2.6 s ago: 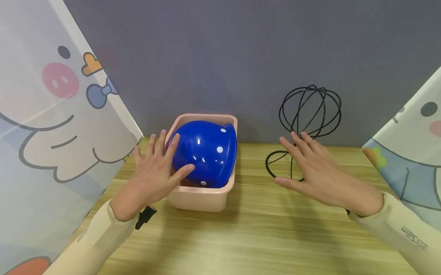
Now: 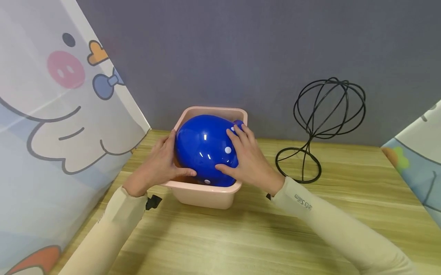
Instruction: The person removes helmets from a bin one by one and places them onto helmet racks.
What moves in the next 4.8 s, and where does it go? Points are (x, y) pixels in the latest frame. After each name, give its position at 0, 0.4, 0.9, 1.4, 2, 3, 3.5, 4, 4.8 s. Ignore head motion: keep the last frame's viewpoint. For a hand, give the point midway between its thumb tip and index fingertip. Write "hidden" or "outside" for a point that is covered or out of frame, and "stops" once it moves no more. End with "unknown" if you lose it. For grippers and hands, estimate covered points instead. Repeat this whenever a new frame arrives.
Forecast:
right hand: (220, 149) (228, 146) (231, 145) (237, 143) (240, 140) (242, 140) (240, 142) (240, 143) (233, 139)

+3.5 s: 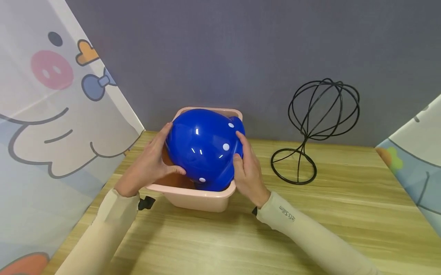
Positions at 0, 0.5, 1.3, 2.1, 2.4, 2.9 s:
blue hard hat: (205, 149) (205, 148) (205, 151) (205, 140) (204, 141) (199, 126)
left hand: (174, 146) (176, 145) (179, 150) (168, 149) (166, 149) (154, 134)
right hand: (235, 143) (235, 144) (227, 141) (242, 128) stops

